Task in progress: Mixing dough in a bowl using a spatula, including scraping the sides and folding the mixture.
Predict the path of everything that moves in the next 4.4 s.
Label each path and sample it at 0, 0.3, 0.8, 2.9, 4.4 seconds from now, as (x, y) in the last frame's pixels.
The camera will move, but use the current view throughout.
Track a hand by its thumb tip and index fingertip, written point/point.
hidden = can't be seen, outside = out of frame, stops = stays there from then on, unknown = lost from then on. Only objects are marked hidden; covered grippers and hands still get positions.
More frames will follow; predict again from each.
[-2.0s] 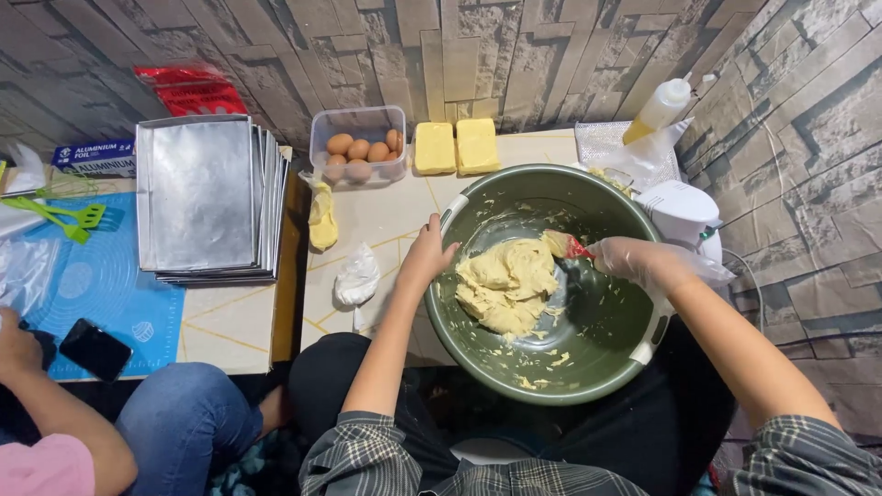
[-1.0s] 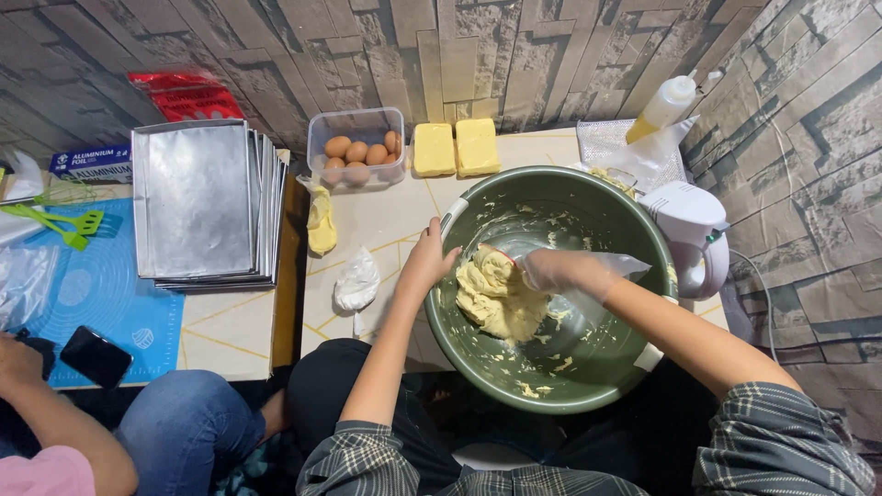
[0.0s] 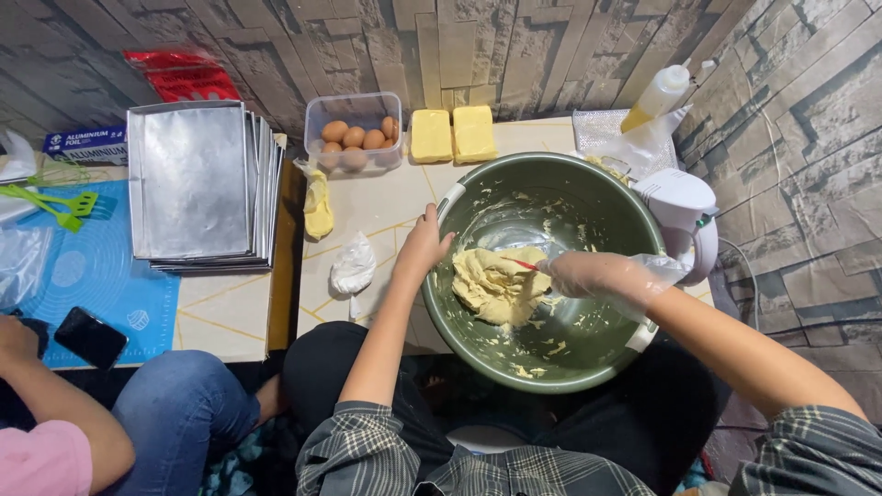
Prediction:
red spatula: (528, 266) (540, 263) (557, 251) (538, 250) (471, 224)
lump of yellow dough: (498, 284) (500, 286) (503, 285) (495, 262) (493, 272)
left hand: (455, 235)/(435, 211) (454, 236)/(435, 211) (454, 237)/(435, 212) (435, 238)/(416, 219) (444, 184)/(437, 184)
right hand: (552, 285)/(549, 278) (567, 278)/(551, 263) (582, 270)/(571, 262) (571, 266)/(569, 262) (519, 230)/(510, 230)

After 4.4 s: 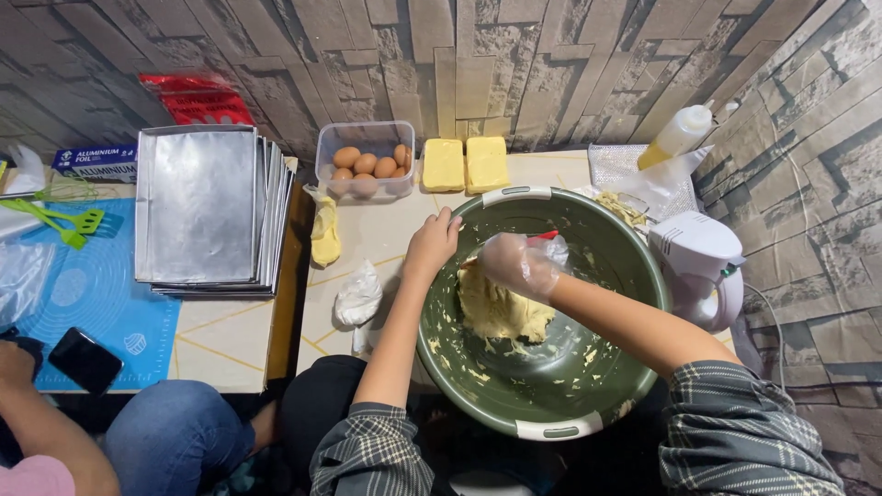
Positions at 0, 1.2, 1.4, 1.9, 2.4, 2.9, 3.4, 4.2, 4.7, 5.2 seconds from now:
large green mixing bowl: (543, 313) (545, 334) stops
red spatula: (482, 256) (561, 332) (586, 282) (537, 269) (529, 313) (571, 330) (556, 315) (545, 329) (563, 328) (592, 386)
lump of yellow dough: (503, 306) (513, 322) (514, 322) (513, 317) (504, 324) (513, 331) stops
left hand: (459, 221)/(451, 219) (469, 234)/(458, 231) stops
right hand: (533, 265)/(522, 265) (634, 345)/(627, 336) (649, 312)/(643, 308) (579, 298)/(577, 294) (581, 342)/(582, 340) (616, 359)/(615, 357) (575, 319)/(579, 340) (585, 377)/(598, 367) (589, 330)/(579, 335) (627, 390)/(620, 376)

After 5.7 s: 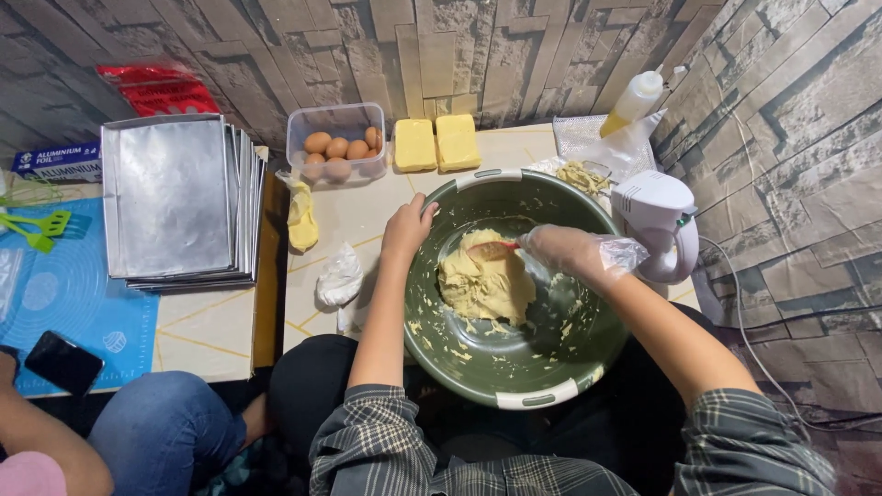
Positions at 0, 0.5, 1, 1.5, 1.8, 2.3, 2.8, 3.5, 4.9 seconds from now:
large green mixing bowl: (517, 289) (522, 266) stops
red spatula: (506, 247) (529, 219) (510, 296) (518, 258) (517, 235) (543, 214) (478, 270) (498, 247) (527, 245)
lump of yellow dough: (485, 281) (488, 264) (494, 274) (494, 272) (493, 266) (495, 264) (493, 260) (480, 268) (493, 266)
left hand: (434, 206)/(425, 208) (424, 213)/(416, 217) (428, 218)/(420, 217) (430, 221)/(423, 222) (429, 221)/(423, 223) (427, 223)/(419, 221) (430, 221)/(418, 214) (427, 222)/(415, 213) (433, 234)/(417, 216)
right hand: (561, 261)/(547, 255) (558, 237)/(551, 231) (560, 311)/(550, 312) (557, 265)/(554, 270) (547, 244)/(537, 237) (603, 217)/(575, 222) (505, 309)/(497, 294) (529, 282)/(527, 278) (557, 247)/(571, 257)

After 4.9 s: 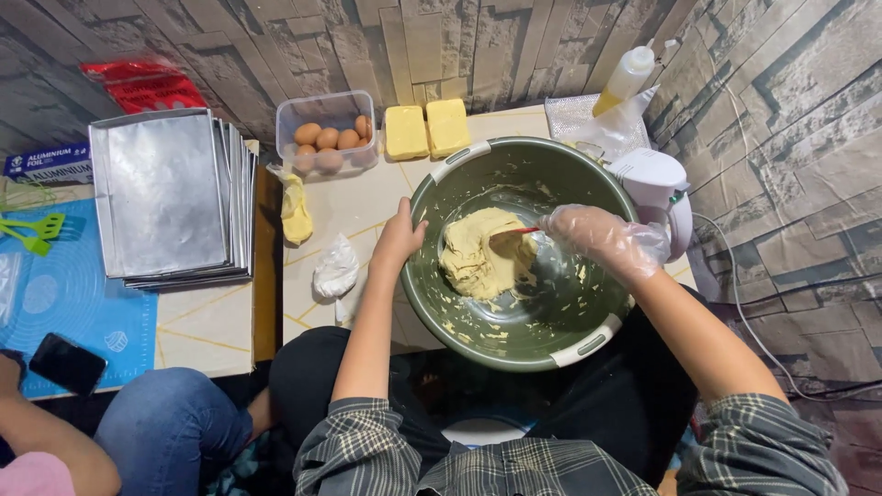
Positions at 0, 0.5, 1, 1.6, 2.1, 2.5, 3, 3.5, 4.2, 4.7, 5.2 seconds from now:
red spatula: (521, 231) (489, 256) (519, 267) (489, 279) (536, 274) (489, 263) (506, 291) (527, 251) (535, 224) (494, 299) (555, 236)
right hand: (551, 232)/(565, 241) (513, 282)/(528, 289) (539, 278)/(563, 288) (550, 325)/(537, 325) (588, 286)/(587, 284) (520, 305)/(523, 309) (527, 284)/(530, 295) (545, 255)/(548, 268) (585, 256)/(571, 254) (524, 326)/(525, 330) (615, 243)/(599, 247)

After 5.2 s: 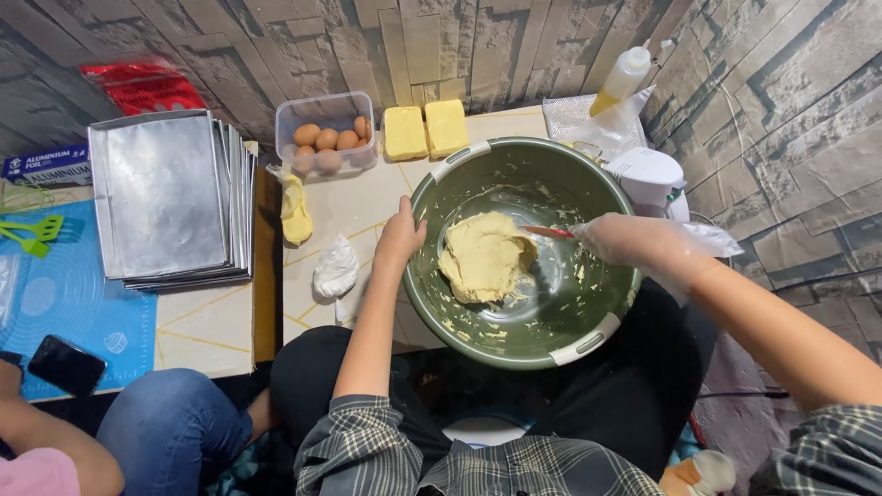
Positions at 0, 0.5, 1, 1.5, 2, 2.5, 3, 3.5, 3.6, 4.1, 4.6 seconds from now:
red spatula: (555, 233) (517, 270) (506, 293) (543, 253) (518, 229) (478, 237) (509, 282) (555, 208) (550, 212) (523, 219) (477, 246)
right hand: (615, 240)/(599, 243) (528, 278)/(534, 289) (552, 323)/(548, 325) (572, 265)/(559, 258) (539, 232)/(537, 229) (502, 250)/(499, 251) (548, 305)/(544, 308) (633, 220)/(603, 219) (611, 205)/(588, 212) (535, 219)/(535, 215) (506, 284)/(504, 281)

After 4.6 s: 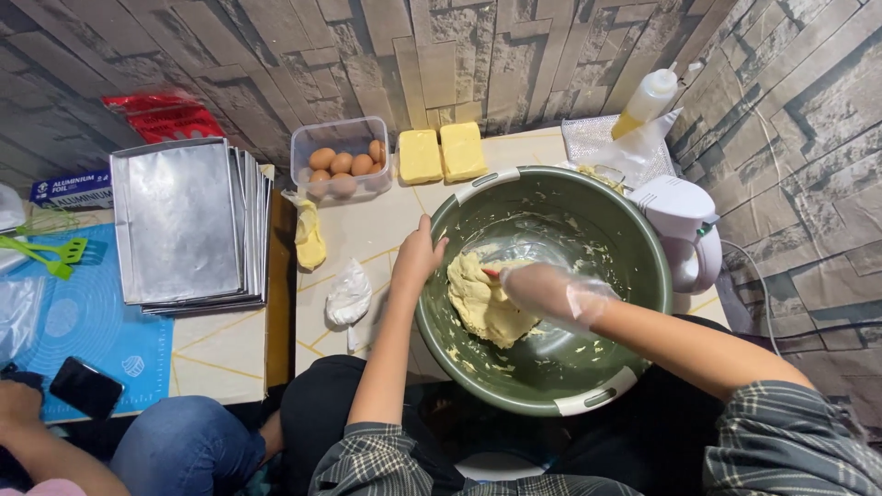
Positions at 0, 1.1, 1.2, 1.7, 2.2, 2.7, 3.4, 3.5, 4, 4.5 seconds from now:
large green mixing bowl: (543, 291) (542, 288) (543, 291) (542, 288) (529, 291) (522, 306) (523, 303) (526, 305) (537, 312) (536, 313)
red spatula: (493, 274) (496, 283) (504, 275) (533, 247) (561, 245) (499, 231) (460, 264) (464, 275) (495, 313) (542, 345)
lump of yellow dough: (491, 299) (493, 308) (495, 309) (499, 298) (493, 299) (482, 288) (475, 302) (473, 302) (491, 309) (495, 317)
left hand: (447, 240)/(429, 224) (444, 243)/(428, 225) (445, 243)/(429, 226) (440, 254)/(423, 238) (432, 229)/(426, 219) (435, 211)/(435, 206) (439, 211)/(435, 207) (441, 213)/(436, 209) (451, 221)/(442, 220) (451, 222)/(441, 225)
right hand: (524, 314)/(521, 311) (506, 299)/(530, 311) (530, 288)/(536, 286) (558, 264)/(552, 263) (596, 260)/(596, 256) (535, 234)/(540, 234) (487, 271)/(487, 270) (492, 286)/(492, 285) (548, 338)/(539, 338) (593, 363)/(588, 353)

